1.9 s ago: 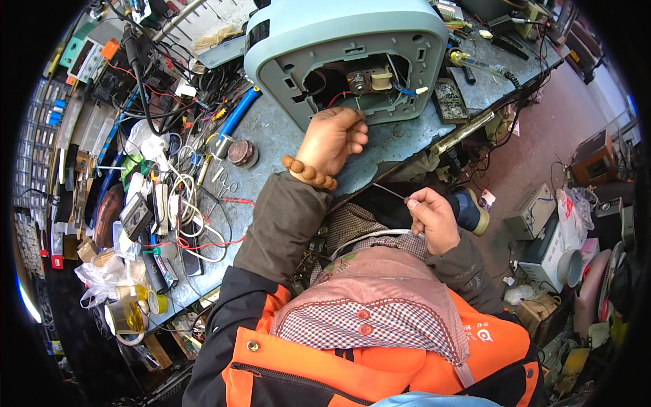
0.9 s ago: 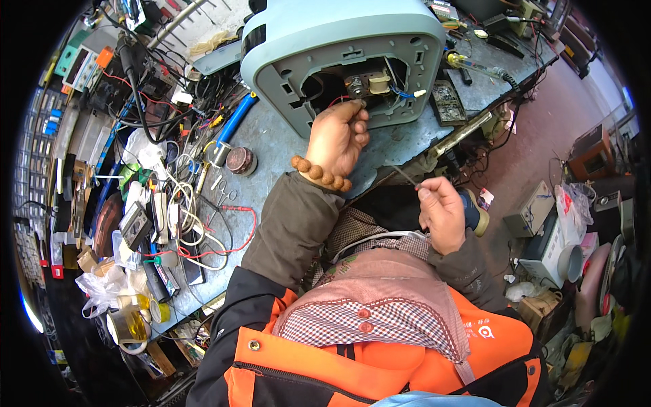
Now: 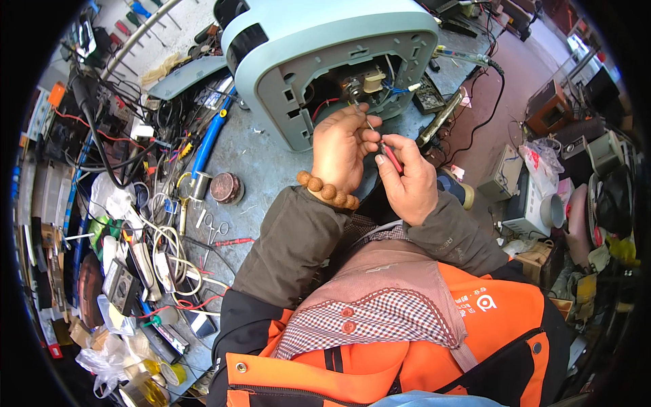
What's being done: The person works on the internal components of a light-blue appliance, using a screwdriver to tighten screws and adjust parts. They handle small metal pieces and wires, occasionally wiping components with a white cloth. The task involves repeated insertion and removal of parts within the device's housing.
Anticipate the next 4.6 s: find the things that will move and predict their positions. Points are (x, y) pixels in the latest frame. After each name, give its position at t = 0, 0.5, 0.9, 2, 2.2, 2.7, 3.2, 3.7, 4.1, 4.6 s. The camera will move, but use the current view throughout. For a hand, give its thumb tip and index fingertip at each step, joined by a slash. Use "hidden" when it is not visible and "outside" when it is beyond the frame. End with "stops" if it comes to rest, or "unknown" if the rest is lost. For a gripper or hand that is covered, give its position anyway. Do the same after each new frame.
small red-handled screwdriver: (384, 148) (385, 147) (379, 145) (396, 137) (395, 136) (400, 135) (401, 135) (395, 136) stops
left hand: (358, 115)/(364, 107) (362, 112)/(369, 106) (372, 113)/(375, 123) (381, 104)/(386, 121) (387, 108)/(391, 124) (387, 109)/(392, 118) (384, 111)/(391, 114) (384, 109)/(388, 120) stops
right hand: (379, 161)/(386, 139) (382, 154)/(386, 138) (380, 154)/(384, 143) (386, 150)/(396, 147) (399, 142)/(404, 145) (394, 144)/(403, 138) (411, 136)/(393, 146) (399, 141)/(395, 144) (391, 146)/(396, 140) (387, 145)/(397, 137)

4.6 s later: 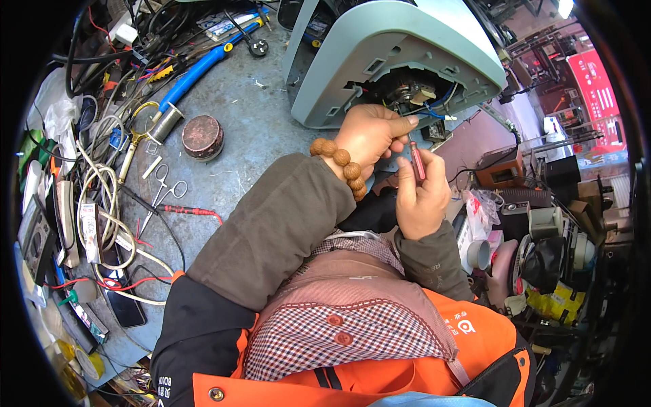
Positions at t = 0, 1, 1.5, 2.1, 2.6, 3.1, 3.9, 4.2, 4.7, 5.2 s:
light-blue appliance housing: (395, 51) (395, 51) (395, 51) (395, 51) (395, 51) (395, 51) (374, 36) (361, 31) (357, 56) (374, 58)
small red-handled screwdriver: (413, 148) (410, 148) (405, 152) (403, 135) (400, 139) (414, 164) hidden hidden hidden hidden
left hand: (410, 122)/(408, 134) (409, 116)/(408, 126) (406, 118)/(400, 127) (401, 114)/(390, 116) (389, 110)/(371, 82) (370, 111)/(366, 86) (322, 94)/(257, 30) (307, 91)/(258, 40) (327, 145)/(275, 107) (326, 208)/(328, 199)
right hand: (402, 157)/(412, 153) (407, 157)/(397, 164) (396, 159)/(408, 146) (406, 145)/(402, 138) (402, 139)/(396, 133) (408, 176)/(403, 164) (410, 116)/(424, 104) (423, 114)/(427, 103) (384, 91)/(372, 86) (519, 163)/(525, 158)

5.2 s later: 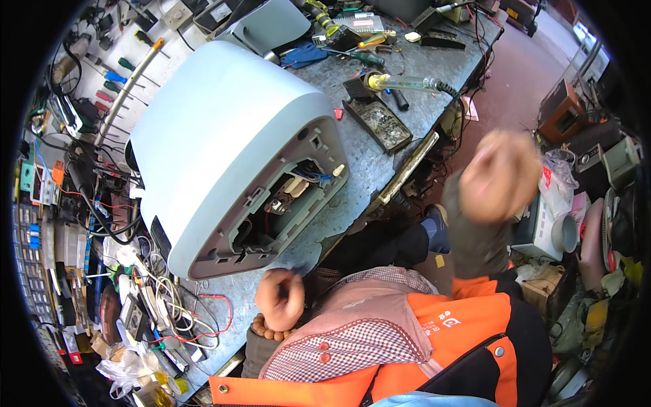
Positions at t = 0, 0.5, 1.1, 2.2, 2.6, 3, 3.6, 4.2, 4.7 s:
large green-handled screwdriver: (359, 56) (355, 56) (480, 78) (352, 262) (353, 256) (352, 254) (342, 263) (347, 258) (349, 264)
left hand: (296, 278)/(289, 273) (308, 267)/(306, 265) (305, 260)/(302, 260) (104, 121)/(119, 118) (102, 127)/(113, 125) (102, 125)/(113, 124) (113, 116)/(125, 111) (119, 117)/(132, 110) (125, 114)/(138, 108)
right hand: (501, 149)/(503, 137) (365, 65)/(373, 54) (489, 100)/(488, 87) (380, 272)/(373, 249) (380, 267)/(373, 242) (379, 265)/(373, 241) (368, 273)/(358, 248) (378, 261)/(361, 244) (382, 271)/(368, 242)

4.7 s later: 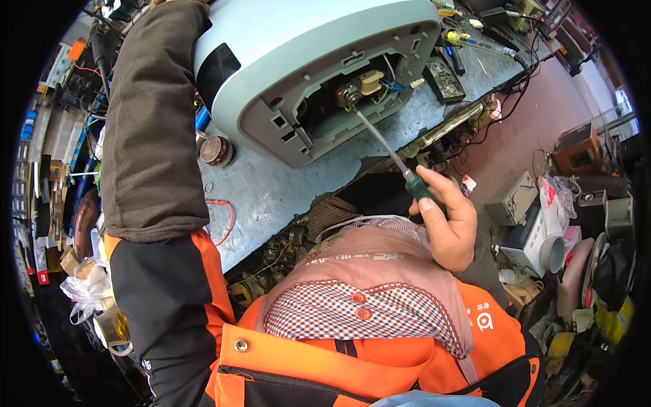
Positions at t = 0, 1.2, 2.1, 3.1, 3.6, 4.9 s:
large green-handled screwdriver: (409, 175) (409, 161) (413, 163) (422, 156) (421, 156) (397, 163)
right hand: (426, 201)/(418, 167) (421, 188)/(420, 156) (444, 177)/(410, 163) (449, 196)/(457, 160) (437, 201)/(450, 163) (404, 194)/(400, 161)

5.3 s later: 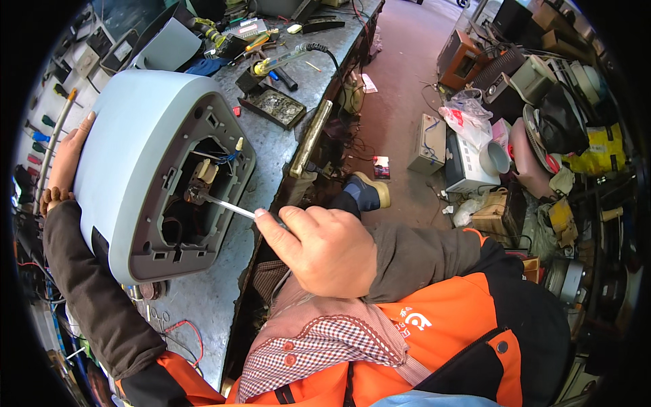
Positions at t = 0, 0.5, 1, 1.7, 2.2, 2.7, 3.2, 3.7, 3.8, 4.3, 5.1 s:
large green-handled screwdriver: (250, 215) (257, 224) (291, 217) (280, 218) (268, 217) (281, 216) (279, 218) (279, 218) (279, 218) (263, 221) (273, 226)
left hand: (89, 114)/(91, 131) (87, 118)/(87, 133) (60, 153)/(80, 137) (34, 199)/(40, 191) (31, 212)/(38, 194) (36, 205)/(42, 187) (34, 204)/(40, 190) (33, 203)/(39, 186) (32, 204)/(39, 187) (33, 208)/(38, 188) (74, 139)/(88, 135)
right hand: (290, 244)/(266, 216) (272, 242)/(256, 222) (311, 240)/(291, 209) (301, 239)/(280, 208) (302, 231)/(273, 213) (302, 235)/(281, 208) (301, 236)/(279, 210) (301, 237)/(281, 209) (301, 238)/(281, 209) (299, 240)/(272, 216) (283, 234)/(264, 222)

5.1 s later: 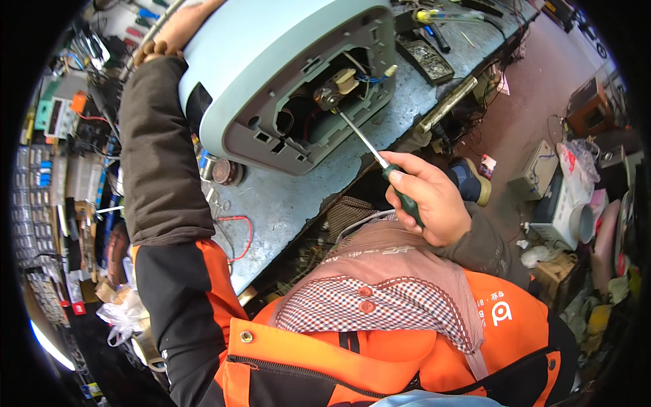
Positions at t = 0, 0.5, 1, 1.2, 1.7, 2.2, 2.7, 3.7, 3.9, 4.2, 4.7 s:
large green-handled screwdriver: (386, 166) (346, 164) (336, 166) (335, 164) (340, 149) (337, 158) (338, 145) (360, 179) (361, 176) (374, 178) (395, 190)
left hand: (191, 17)/(207, 18) (159, 128)/(162, 124) (272, 202)/(273, 202) (280, 202)/(279, 200) (282, 203)/(280, 201) (284, 204)/(282, 203) (286, 205)/(284, 204) (313, 200)/(303, 182) (324, 192)/(314, 175) (215, 159)/(211, 147) (181, 71)/(210, 53)
right hand: (394, 178)/(376, 159) (357, 198)/(340, 154) (343, 191)/(329, 158) (342, 188)/(328, 154) (347, 171)/(334, 145) (345, 185)/(333, 153) (342, 168)/(332, 139) (369, 213)/(365, 176) (378, 216)/(368, 169) (393, 214)/(378, 172) (408, 228)/(399, 186)

